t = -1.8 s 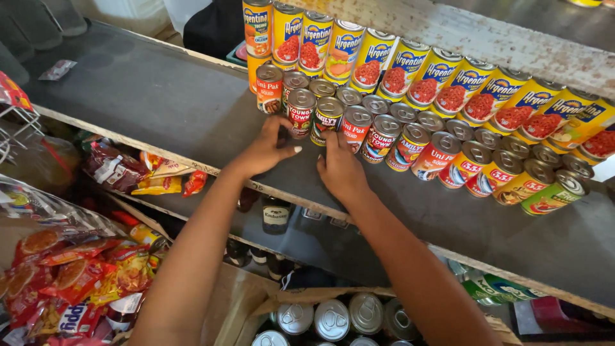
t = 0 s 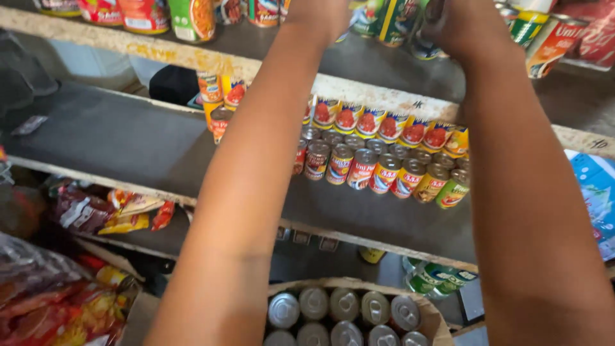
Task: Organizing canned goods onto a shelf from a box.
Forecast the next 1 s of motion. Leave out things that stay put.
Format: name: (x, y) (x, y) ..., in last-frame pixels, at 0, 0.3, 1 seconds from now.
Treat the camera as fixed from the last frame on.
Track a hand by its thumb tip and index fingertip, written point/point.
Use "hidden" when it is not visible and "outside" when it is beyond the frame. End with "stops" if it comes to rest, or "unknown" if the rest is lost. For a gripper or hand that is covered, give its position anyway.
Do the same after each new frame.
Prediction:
green-labeled small can: (429, 35) (379, 87) (276, 196)
right hand: (427, 34)/(440, 15) (492, 76)/(497, 78) (270, 200)/(277, 175)

